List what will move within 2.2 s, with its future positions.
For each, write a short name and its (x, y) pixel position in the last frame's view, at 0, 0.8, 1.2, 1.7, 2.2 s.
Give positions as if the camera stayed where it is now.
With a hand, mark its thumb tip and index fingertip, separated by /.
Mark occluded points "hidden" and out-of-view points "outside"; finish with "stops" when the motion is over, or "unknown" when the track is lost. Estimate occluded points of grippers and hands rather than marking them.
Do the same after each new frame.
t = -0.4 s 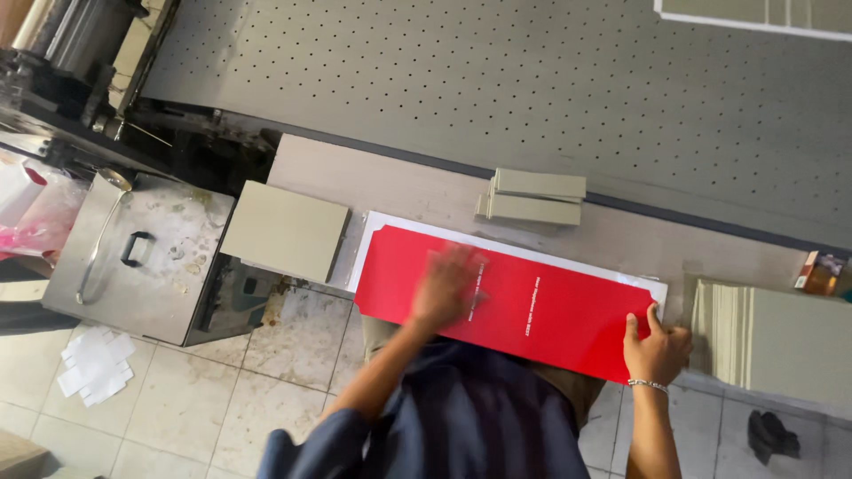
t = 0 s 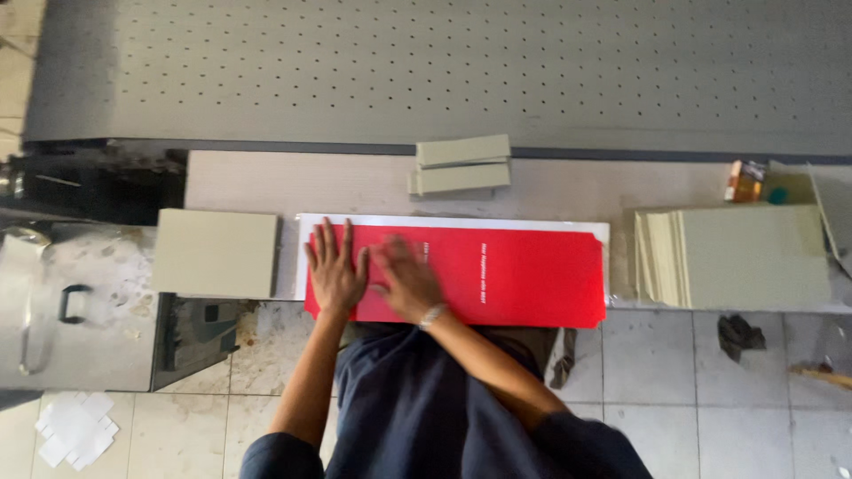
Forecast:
left hand: (368, 251)/(349, 220) (446, 270)/(440, 237) (376, 245)/(354, 214) (439, 328)/(457, 297) (445, 316)/(462, 306)
right hand: (382, 282)/(390, 241) (563, 248)/(599, 220) (412, 270)/(416, 236) (485, 321)/(484, 268) (489, 312)/(464, 290)

